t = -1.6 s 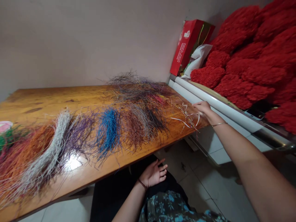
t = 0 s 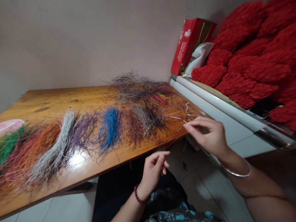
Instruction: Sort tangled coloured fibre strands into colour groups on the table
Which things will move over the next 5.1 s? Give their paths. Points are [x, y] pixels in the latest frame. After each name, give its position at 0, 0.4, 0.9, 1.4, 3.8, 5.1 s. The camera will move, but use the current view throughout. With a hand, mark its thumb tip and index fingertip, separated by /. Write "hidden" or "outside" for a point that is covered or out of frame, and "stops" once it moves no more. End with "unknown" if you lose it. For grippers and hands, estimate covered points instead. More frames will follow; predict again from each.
red fibre strand: [178, 119] [166, 156] [149, 150] [129, 150] [125, 150] [125, 150]
blue fibre strand: [171, 117] [140, 156] [151, 150] [132, 151] [119, 152] [121, 151]
left hand: [165, 154]/[170, 154] [165, 157]/[167, 153] [146, 151]/[149, 152] [129, 149]/[131, 151] [134, 150]/[137, 152] [135, 149]/[138, 151]
right hand: [186, 126]/[185, 128] [163, 161]/[165, 163] [157, 144]/[157, 144] [161, 111]/[160, 112] [201, 110]/[202, 112] [196, 105]/[199, 102]

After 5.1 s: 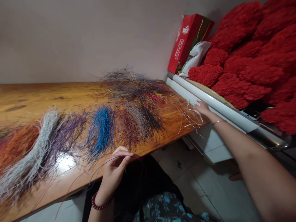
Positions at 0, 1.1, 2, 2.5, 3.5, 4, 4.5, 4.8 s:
red fibre strand: [118, 156] [143, 178] [136, 182] [142, 172] outside outside hidden hidden
blue fibre strand: [113, 158] [142, 166] [135, 160] [136, 157] [102, 132] hidden hidden hidden
left hand: [130, 155]/[133, 156] [130, 146]/[132, 149] [130, 140]/[132, 144] [128, 140]/[132, 143] [18, 216]/[38, 201] outside [42, 126]/[37, 129] [169, 187]/[167, 186]

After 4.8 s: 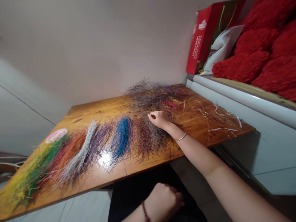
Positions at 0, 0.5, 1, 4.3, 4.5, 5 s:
bunch of dark fibre strands: [152, 96] [152, 96] [150, 96] outside outside outside
left hand: [188, 211]/[185, 208] [200, 201]/[202, 200] [199, 196]/[203, 196] [196, 193]/[200, 196] stops
right hand: [149, 116]/[151, 119] [155, 110]/[156, 114] [153, 102]/[147, 99] outside outside outside

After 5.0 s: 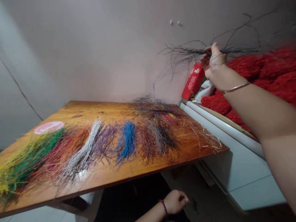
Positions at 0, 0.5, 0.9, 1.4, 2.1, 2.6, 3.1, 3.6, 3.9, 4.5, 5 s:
bunch of dark fibre strands: [213, 52] [211, 52] [205, 57] [172, 97] [169, 109] stops
grey fibre strand: hidden hidden [152, 119] [132, 139] [136, 143] [150, 130] hidden hidden hidden hidden hidden
left hand: [187, 203]/[190, 205] [170, 169]/[166, 159] [133, 133]/[129, 126] [105, 152]/[110, 156] [129, 140]/[128, 144] [142, 123]/[139, 130] [129, 119]/[132, 118] [139, 123]/[138, 123] [123, 116]/[123, 115] [138, 123]/[137, 125] [146, 135]/[142, 139]
right hand: [217, 44]/[208, 49] [215, 37]/[205, 47] [209, 43]/[202, 53] [174, 91]/[171, 94] [174, 106]/[173, 109] [174, 107]/[172, 110] [170, 108]/[169, 112] stops

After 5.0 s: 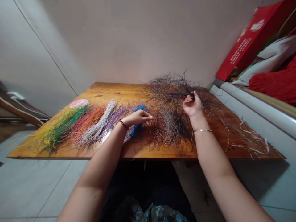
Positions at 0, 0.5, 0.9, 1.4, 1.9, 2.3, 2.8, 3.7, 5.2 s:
bunch of dark fibre strands: [189, 94] [190, 93] [194, 91] [196, 90] [194, 91] [193, 91] [193, 91] [192, 89] [196, 89]
left hand: [154, 119]/[150, 123] [144, 100]/[144, 105] [113, 97]/[119, 98] [150, 116]/[145, 120] [153, 112]/[152, 113] [155, 123]/[157, 123] [147, 101]/[145, 98] [155, 109]/[155, 110] [124, 96]/[129, 100]
right hand: [194, 91]/[193, 94] [194, 90]/[194, 95] [197, 90]/[198, 95] [198, 91]/[200, 95] [197, 91]/[198, 95] [196, 91]/[197, 95] [196, 91]/[197, 95] [195, 89]/[197, 96] [200, 88]/[201, 94]

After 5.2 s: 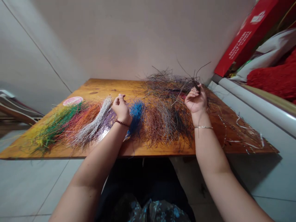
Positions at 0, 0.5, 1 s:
left hand: [120, 93]/[126, 97] [115, 92]/[122, 96] [126, 91]/[130, 94]

